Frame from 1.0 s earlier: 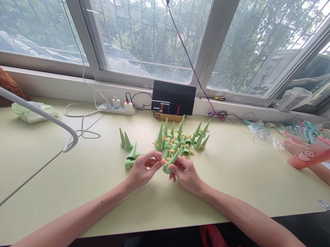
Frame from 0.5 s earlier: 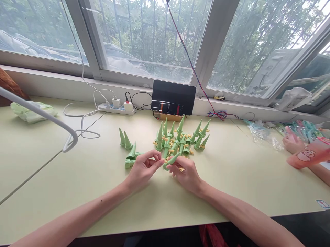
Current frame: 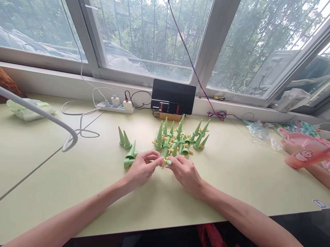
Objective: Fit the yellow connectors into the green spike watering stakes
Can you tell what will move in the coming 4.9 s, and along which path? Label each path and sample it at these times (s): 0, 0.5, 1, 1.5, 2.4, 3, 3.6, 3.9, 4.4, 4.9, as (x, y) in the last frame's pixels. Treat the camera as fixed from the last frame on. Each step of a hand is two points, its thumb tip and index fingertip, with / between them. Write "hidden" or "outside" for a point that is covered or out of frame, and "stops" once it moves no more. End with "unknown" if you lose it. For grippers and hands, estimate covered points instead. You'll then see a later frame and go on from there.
left hand: (165, 157)/(161, 162) (163, 160)/(160, 159) (163, 162)/(159, 161) (164, 162)/(161, 162) (166, 161)/(159, 167) (165, 159)/(157, 167) (166, 159)/(164, 162) (166, 160)/(163, 164) (165, 164)/(167, 166) (166, 168)/(170, 168)
right hand: (168, 165)/(166, 162) (170, 159)/(172, 167) (170, 160)/(170, 168) (170, 161)/(170, 169) (168, 167)/(170, 172) (166, 171)/(167, 175) (169, 166)/(169, 169) (169, 167)/(168, 170) (168, 165)/(167, 169) (168, 165)/(165, 160)

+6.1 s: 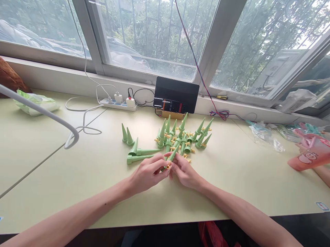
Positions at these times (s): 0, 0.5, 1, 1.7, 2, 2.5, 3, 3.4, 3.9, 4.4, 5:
green spike watering stake: (171, 157) (171, 157) (168, 164) (160, 166) stops
left hand: (168, 167)/(171, 171) (168, 167)/(170, 168) (168, 159)/(165, 167) (161, 156)/(151, 166) (161, 154)/(150, 164) (162, 152)/(155, 161) (158, 151)/(162, 151) (159, 152)/(162, 153) (160, 153)/(163, 154) stops
right hand: (169, 163)/(164, 159) (169, 163)/(163, 156) (168, 166)/(162, 153) (177, 153)/(176, 158) (174, 155)/(173, 156) (172, 157)/(179, 165) (175, 157)/(172, 163) (176, 155)/(169, 151) (171, 160)/(167, 156) stops

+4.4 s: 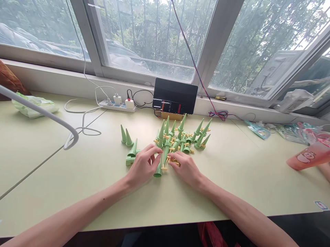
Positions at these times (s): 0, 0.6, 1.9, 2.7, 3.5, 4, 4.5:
left hand: (160, 155)/(162, 157) (160, 155)/(163, 157) (160, 156)/(163, 157) (165, 159)/(167, 161) (164, 157)/(165, 163) (164, 159)/(162, 164) (167, 164)/(161, 169)
right hand: (170, 162)/(166, 157) (171, 162)/(167, 156) (171, 162)/(168, 157) (169, 162)/(167, 157) (170, 160)/(167, 160) (174, 156)/(171, 156) (174, 156)/(171, 156)

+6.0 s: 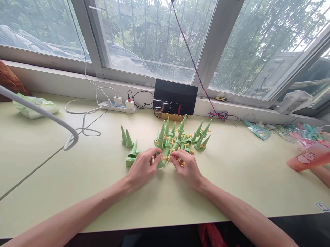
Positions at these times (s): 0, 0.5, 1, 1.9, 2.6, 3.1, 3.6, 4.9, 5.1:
left hand: (161, 155)/(161, 157) (162, 157)/(164, 159) (163, 158)/(165, 159) (168, 162)/(167, 158) (165, 166)/(168, 159) (164, 167)/(166, 160) stops
right hand: (172, 157)/(169, 158) (170, 160)/(167, 160) (169, 161)/(166, 162) (170, 160)/(167, 161) (170, 161)/(167, 161) (169, 162)/(166, 162) (169, 161)/(167, 162) (169, 160)/(168, 164) (169, 160)/(170, 166)

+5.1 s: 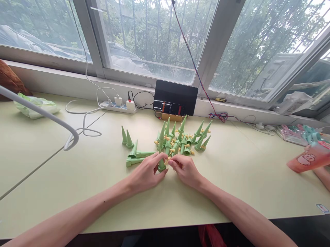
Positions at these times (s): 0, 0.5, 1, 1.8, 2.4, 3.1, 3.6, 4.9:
right hand: (170, 161)/(170, 167) (169, 161)/(177, 172) (168, 163)/(169, 165) (168, 164)/(170, 169) (169, 164)/(169, 167) (169, 165)/(168, 166) stops

